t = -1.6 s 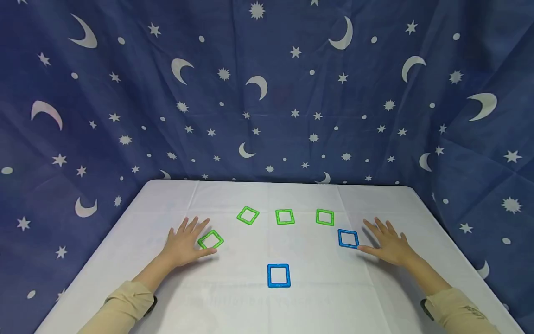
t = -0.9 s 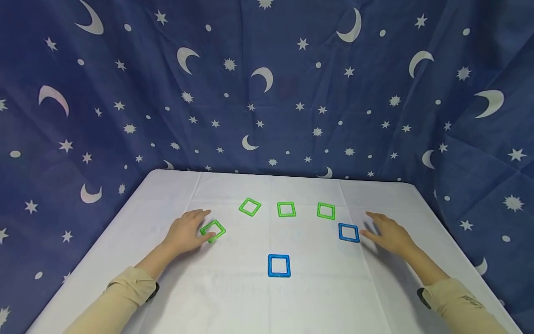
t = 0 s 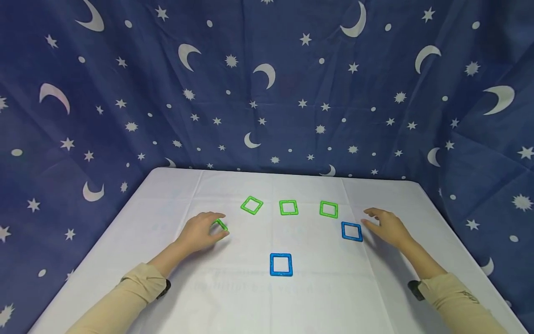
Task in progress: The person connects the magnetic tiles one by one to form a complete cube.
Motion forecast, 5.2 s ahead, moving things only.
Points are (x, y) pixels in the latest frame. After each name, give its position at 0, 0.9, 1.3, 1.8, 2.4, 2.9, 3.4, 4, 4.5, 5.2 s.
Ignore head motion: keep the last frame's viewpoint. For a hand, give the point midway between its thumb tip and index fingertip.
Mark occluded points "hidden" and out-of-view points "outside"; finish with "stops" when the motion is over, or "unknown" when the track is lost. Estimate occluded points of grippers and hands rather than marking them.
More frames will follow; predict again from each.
green square magnetic tile: (329, 209) (329, 209) (329, 209) (329, 209) (329, 210) (328, 209) (326, 208) (322, 216) (314, 224) (303, 240)
left hand: (226, 225) (253, 247) (265, 252) (274, 261) (276, 263) stops
right hand: (362, 216) (337, 208) (330, 205) (324, 209) (325, 211) (324, 210) (323, 208) (317, 217) (308, 224) (299, 241)

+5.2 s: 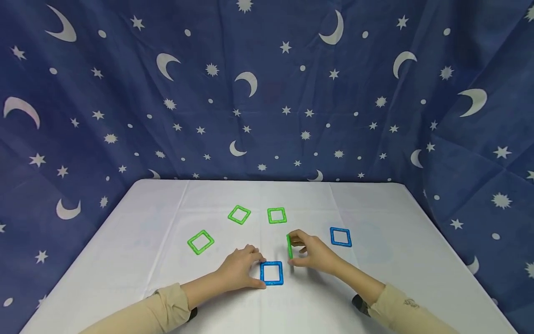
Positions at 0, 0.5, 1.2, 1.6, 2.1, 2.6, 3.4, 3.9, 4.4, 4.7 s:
green square magnetic tile: (290, 249) (287, 258) (283, 262) stops
left hand: (265, 275) (265, 274) (265, 275) (265, 275) (266, 273) (264, 239) (279, 217) stops
right hand: (286, 249) (284, 260) (280, 266) stops

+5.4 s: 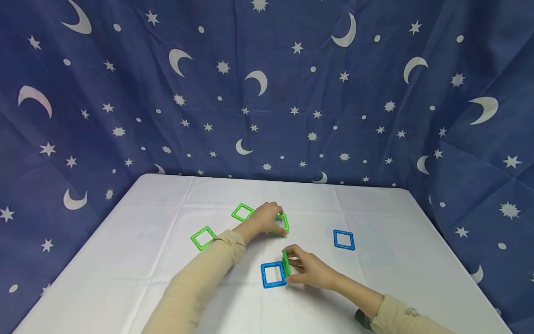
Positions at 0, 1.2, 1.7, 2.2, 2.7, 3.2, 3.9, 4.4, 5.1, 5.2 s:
green square magnetic tile: (286, 264) (286, 261) (287, 260) (286, 259) (281, 257) (273, 261) (273, 263) (272, 262) (267, 264) (265, 263)
green square magnetic tile: (281, 223) (266, 240) (274, 252) (272, 253) (267, 262) (260, 272) (260, 274) (258, 274) (257, 278) (257, 279)
left hand: (284, 225) (267, 244) (274, 249) (271, 252) (271, 261) (263, 265) (261, 271) (262, 269) (256, 274) (256, 274)
right hand: (283, 265) (282, 262) (283, 261) (282, 259) (278, 256) (271, 264) (274, 271) (273, 271) (277, 262) (276, 257)

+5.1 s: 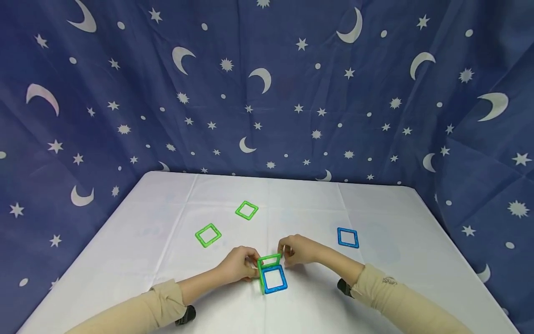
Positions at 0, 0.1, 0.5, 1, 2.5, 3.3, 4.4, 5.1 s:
blue square magnetic tile: (274, 278) (273, 279) (273, 279) (271, 280) (260, 273) (258, 259) stops
green square magnetic tile: (270, 262) (268, 261) (266, 262) (264, 263) (260, 255) (256, 241) stops
green square magnetic tile: (260, 276) (261, 277) (260, 279) (261, 281) (248, 267) (246, 254) stops
green square magnetic tile: (246, 210) (246, 210) (246, 210) (246, 210) (260, 225) (277, 226) (280, 239) (277, 243)
left hand: (260, 271) (260, 271) (257, 273) (258, 274) (248, 257) (246, 244) stops
right hand: (281, 260) (279, 254) (267, 235) (254, 214) (257, 227) (271, 226) (276, 236) (275, 241)

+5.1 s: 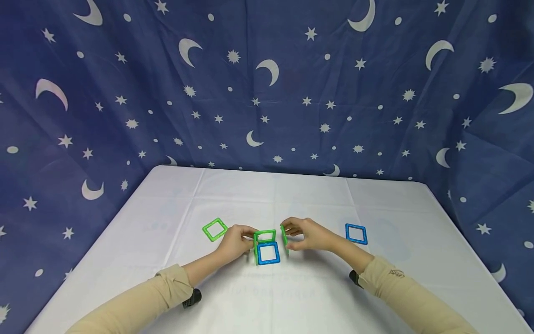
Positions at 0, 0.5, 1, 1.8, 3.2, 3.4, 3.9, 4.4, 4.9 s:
green square magnetic tile: (265, 237) (265, 236) (266, 235) (267, 235) (266, 238) (266, 241) (262, 245) stops
green square magnetic tile: (255, 248) (256, 248) (258, 247) (261, 249) (267, 256) (269, 259) (271, 262) (270, 263) (265, 262)
green square magnetic tile: (285, 239) (279, 243) (280, 242) (280, 240) (282, 236) (280, 235) (274, 239) stops
left hand: (256, 238) (256, 239) (259, 236) (261, 243) (260, 245) (261, 250) (260, 257) (258, 251) (261, 247)
right hand: (282, 237) (277, 241) (278, 240) (276, 240) (276, 237) (274, 238) (270, 236) (275, 262) (272, 261)

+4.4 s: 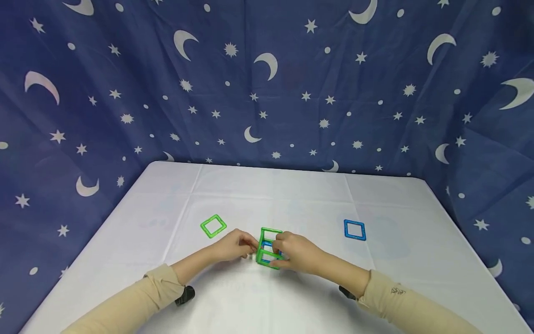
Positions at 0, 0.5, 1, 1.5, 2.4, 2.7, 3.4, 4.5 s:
right hand: (273, 259) (270, 258) (272, 258) (273, 254) (275, 261) (281, 248) (275, 236) (275, 259)

